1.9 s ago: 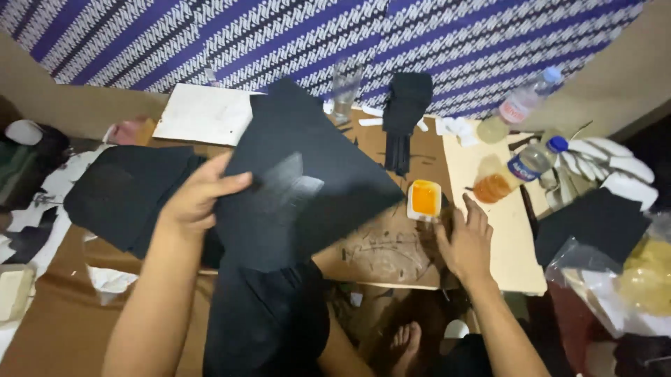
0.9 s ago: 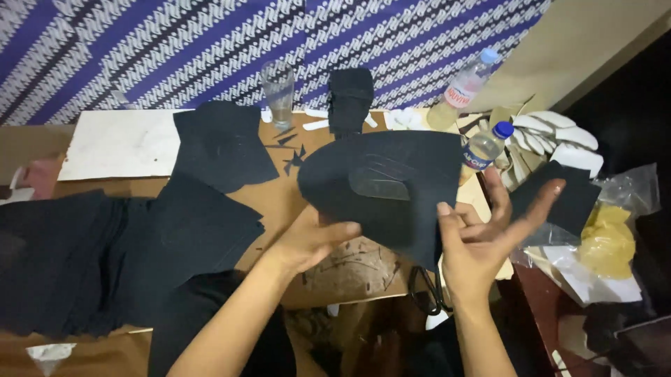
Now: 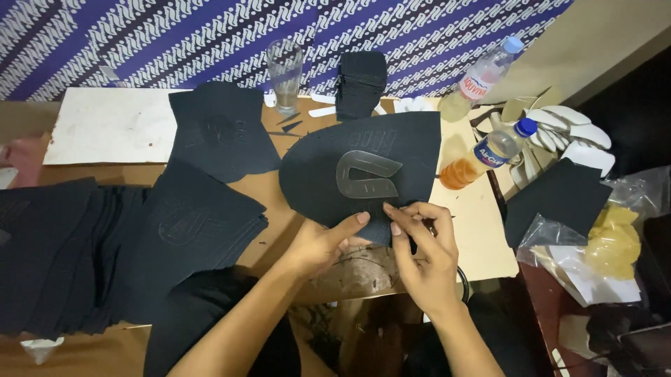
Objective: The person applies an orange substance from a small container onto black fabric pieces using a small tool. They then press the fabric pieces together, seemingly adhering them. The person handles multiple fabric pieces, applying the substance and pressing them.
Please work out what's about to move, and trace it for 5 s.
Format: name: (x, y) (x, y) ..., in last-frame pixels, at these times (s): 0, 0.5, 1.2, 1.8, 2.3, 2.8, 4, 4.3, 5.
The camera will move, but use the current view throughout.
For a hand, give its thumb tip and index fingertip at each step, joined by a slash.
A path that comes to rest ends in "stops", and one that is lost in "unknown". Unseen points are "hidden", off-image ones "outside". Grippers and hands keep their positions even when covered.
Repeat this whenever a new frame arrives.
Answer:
black fabric shoe upper with U-shaped patch: (367, 173) (369, 174) (365, 172) (368, 175) (364, 173) (362, 172) (339, 159) (307, 137) (333, 154)
left hand: (365, 217)/(367, 193) (365, 219)/(370, 192) (361, 216)/(365, 191) (365, 218)/(369, 199) (362, 217)/(368, 192) (358, 215)/(367, 189) (344, 199)/(340, 199) (322, 165)/(320, 166) (332, 177)/(333, 191)
right hand: (398, 225)/(390, 205) (399, 230)/(388, 207) (395, 238)/(386, 215) (394, 239)/(388, 209) (394, 241)/(386, 211) (392, 245)/(383, 217) (425, 237)/(420, 222) (404, 219)/(402, 202) (399, 217)/(398, 212)

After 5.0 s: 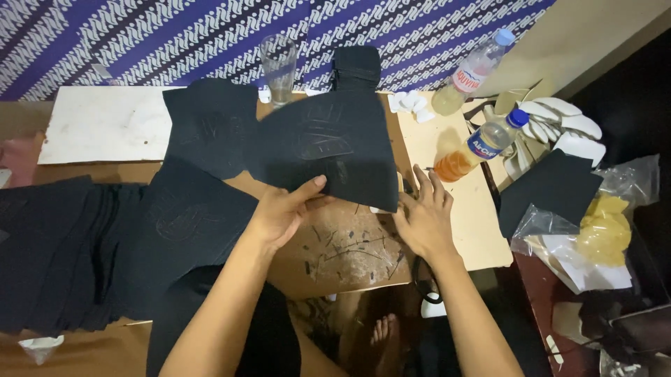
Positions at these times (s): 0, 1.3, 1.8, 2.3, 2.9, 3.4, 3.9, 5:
black fabric shoe upper with U-shaped patch: (327, 147) (364, 171) (365, 170) (366, 170) (360, 172) (358, 172) (359, 170) (321, 153)
left hand: (327, 169)/(328, 183) (362, 215)/(355, 179) (361, 215)/(360, 182) (358, 217)/(358, 186) (355, 220)/(356, 189) (357, 218)/(356, 185) (351, 208)/(345, 193) (316, 163)/(320, 181)
right hand: (394, 208)/(394, 204) (394, 216)/(375, 200) (391, 220)/(372, 203) (392, 221)/(372, 207) (391, 224)/(370, 214) (384, 224)/(374, 211) (387, 228)/(368, 217) (394, 207)/(388, 201)

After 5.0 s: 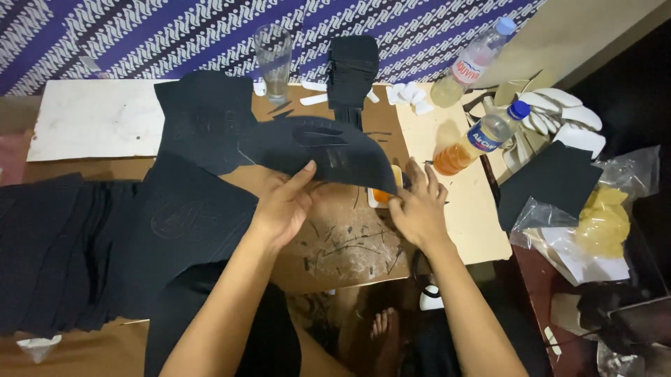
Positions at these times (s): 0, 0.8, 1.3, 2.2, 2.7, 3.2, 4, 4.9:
black fabric shoe upper with U-shaped patch: (320, 147) (333, 150) (362, 174) (362, 173) (360, 175) (362, 178) (360, 171) (386, 157)
left hand: (315, 157)/(319, 176) (341, 178)/(342, 162) (369, 215)/(364, 189) (374, 213)/(372, 188) (363, 209)/(372, 206) (364, 210)/(376, 207) (367, 208)/(361, 202) (352, 218)/(354, 217)
right hand: (394, 201)/(388, 195) (429, 206)/(434, 213) (403, 218)/(386, 198) (395, 222)/(377, 206) (394, 228)/(378, 207) (392, 232)/(376, 212) (384, 233)/(376, 200) (450, 186)/(530, 153)

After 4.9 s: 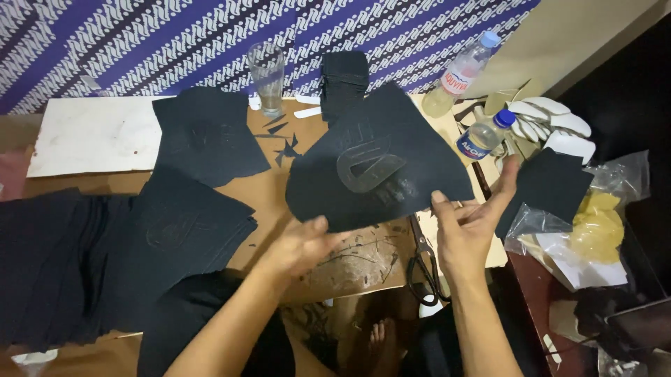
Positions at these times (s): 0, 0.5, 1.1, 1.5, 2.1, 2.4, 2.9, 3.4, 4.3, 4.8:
black fabric shoe upper with U-shaped patch: (373, 165) (281, 138) (293, 150) (304, 160) (338, 193) (339, 193) (339, 191) (337, 189) (336, 187) (333, 166)
left hand: (342, 226)/(345, 225) (296, 161)/(295, 154) (311, 180)/(310, 164) (320, 186)/(321, 167) (343, 224)/(347, 199) (345, 225)/(349, 199) (345, 223)/(349, 196) (344, 220)/(347, 189) (343, 220)/(349, 191) (333, 216)/(333, 192)
right hand: (436, 193)/(510, 159) (368, 205)/(379, 191) (383, 205)/(384, 205) (377, 234)/(388, 235) (379, 237)/(363, 222) (376, 238)/(359, 221) (372, 241)/(357, 220) (372, 247)/(362, 228) (372, 249)/(359, 222) (405, 227)/(455, 193)

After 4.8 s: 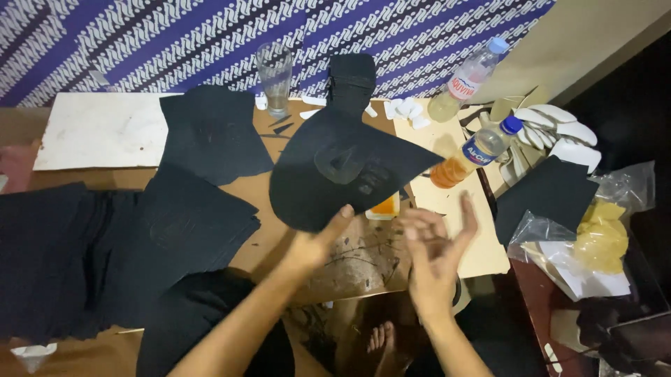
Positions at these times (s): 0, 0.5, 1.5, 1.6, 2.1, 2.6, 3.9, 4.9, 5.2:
black fabric shoe upper with U-shaped patch: (341, 168) (361, 182) (315, 149) (313, 145) (308, 149) (339, 163) (353, 173) (348, 173) (346, 173)
left hand: (340, 217)/(339, 193) (367, 284)/(367, 215) (296, 167)/(323, 164) (299, 165)/(325, 163) (290, 163)/(322, 164) (318, 186)/(333, 168) (334, 205)/(343, 180) stops
right hand: (412, 230)/(464, 198) (417, 222)/(475, 169) (384, 210)/(382, 204) (388, 211)/(385, 203) (390, 227)/(397, 217) (428, 205)/(472, 171) (372, 227)/(367, 199) (369, 234)/(355, 211) (366, 236)/(352, 215)

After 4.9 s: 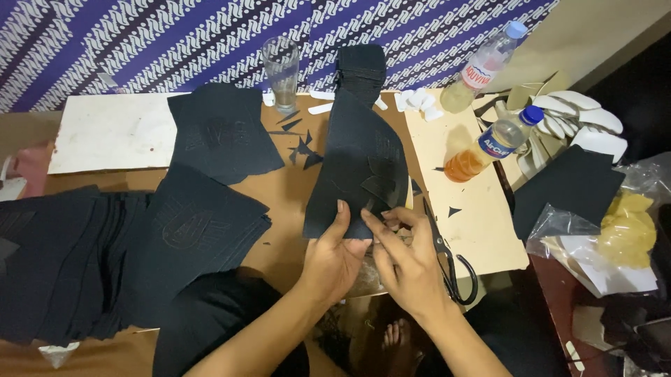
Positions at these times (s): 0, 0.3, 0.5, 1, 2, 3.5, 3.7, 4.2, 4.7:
black fabric shoe upper with U-shaped patch: (359, 174) (357, 174) (357, 174) (359, 171) (360, 172) (355, 175) (359, 175) (356, 176) (347, 165)
left hand: (341, 206)/(353, 181) (341, 205)/(352, 183) (341, 205)/(349, 181) (337, 204)/(345, 178) (349, 210)/(358, 192) (343, 208)/(381, 210) (346, 211)/(356, 191) (344, 208)/(382, 218) (330, 189)/(336, 181)
right hand: (382, 237)/(367, 214) (379, 239)/(364, 218) (380, 239)/(363, 219) (418, 238)/(412, 211) (391, 243)/(385, 208) (379, 256)/(373, 219) (382, 248)/(381, 207) (378, 256)/(374, 223) (473, 223)/(486, 198)

